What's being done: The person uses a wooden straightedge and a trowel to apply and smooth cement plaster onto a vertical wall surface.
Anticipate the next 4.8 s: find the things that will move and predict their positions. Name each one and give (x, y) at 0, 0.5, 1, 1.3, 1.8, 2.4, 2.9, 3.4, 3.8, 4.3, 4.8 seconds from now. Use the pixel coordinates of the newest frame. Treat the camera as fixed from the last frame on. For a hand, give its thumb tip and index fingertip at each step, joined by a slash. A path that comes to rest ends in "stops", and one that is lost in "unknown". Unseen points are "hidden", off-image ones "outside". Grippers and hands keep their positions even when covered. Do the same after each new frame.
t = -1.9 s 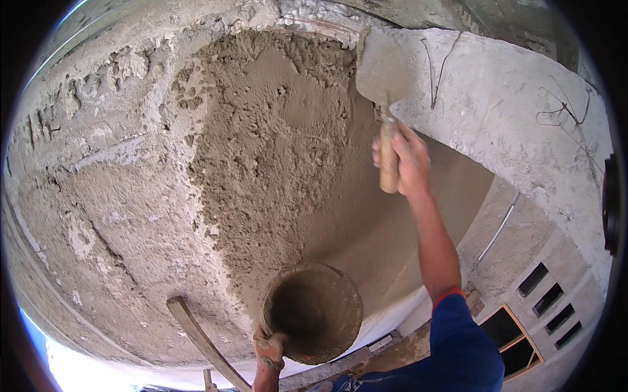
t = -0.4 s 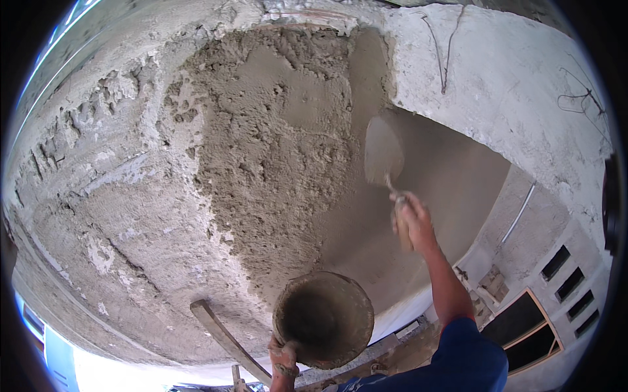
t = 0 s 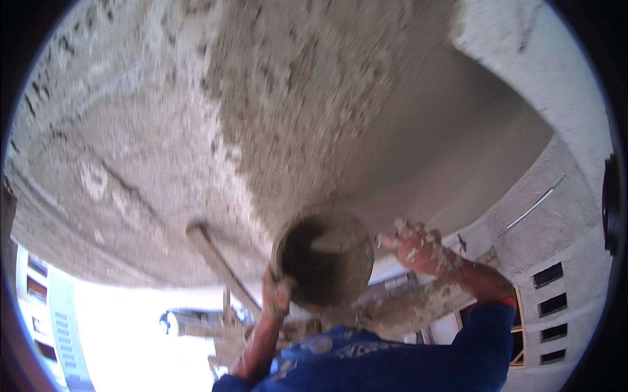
trowel with wooden handle: (365, 242) (333, 241) (365, 253) (349, 272) (340, 246) (401, 35) outside outside (223, 88) (268, 37) (236, 135)
cement-coated mortar bucket: (323, 261) (326, 254) (326, 255) (324, 257) (307, 248) (291, 244) (290, 253) (278, 261) stops
left hand: (291, 278)/(288, 260) (291, 271)/(291, 250) (296, 274)/(291, 248) (311, 275)/(297, 246) (286, 268)/(274, 252) (260, 275)/(251, 255) (258, 287)/(249, 262) (249, 294)/(240, 270) (253, 295)/(243, 272) (252, 295)/(242, 274) (255, 290)/(244, 269)
right hand: (396, 253)/(386, 236) (360, 264)/(349, 251) (396, 250)/(397, 249) (373, 277)/(370, 275) (357, 268)/(353, 248) (414, 108)/(406, 74) (371, 18)/(342, 12) outside (238, 111)/(225, 112) (284, 62)/(258, 64) (253, 161)/(240, 160)

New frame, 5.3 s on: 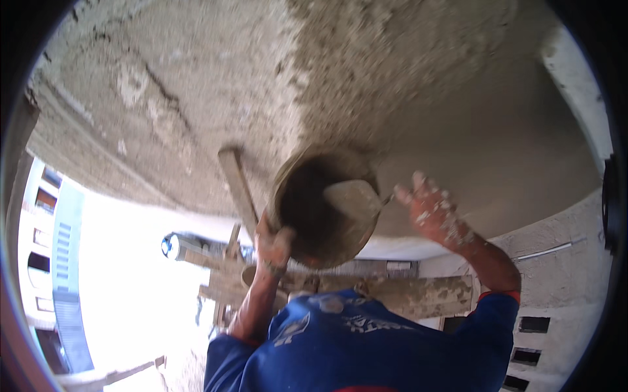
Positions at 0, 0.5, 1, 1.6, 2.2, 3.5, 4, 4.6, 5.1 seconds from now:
trowel with wooden handle: (375, 203) (367, 197) (408, 169) (482, 115) (526, 22) hidden (442, 10) (336, 8) (343, 217)
cement-coated mortar bucket: (325, 207) (335, 199) (336, 199) (342, 201) (338, 204) (294, 210) (301, 208) (302, 213) (306, 231)
left hand: (284, 232)/(278, 210) (308, 221)/(302, 185) (326, 226)/(302, 188) (299, 221)/(287, 202) (295, 230)/(292, 199) (258, 239)/(251, 213) (258, 234)/(249, 211) (264, 242)/(256, 215) (279, 259)/(270, 239)
right hand: (408, 209)/(398, 193) (387, 208)/(377, 192) (353, 243)/(354, 221) (491, 187)/(506, 146) (546, 47)/(525, 36) unknown

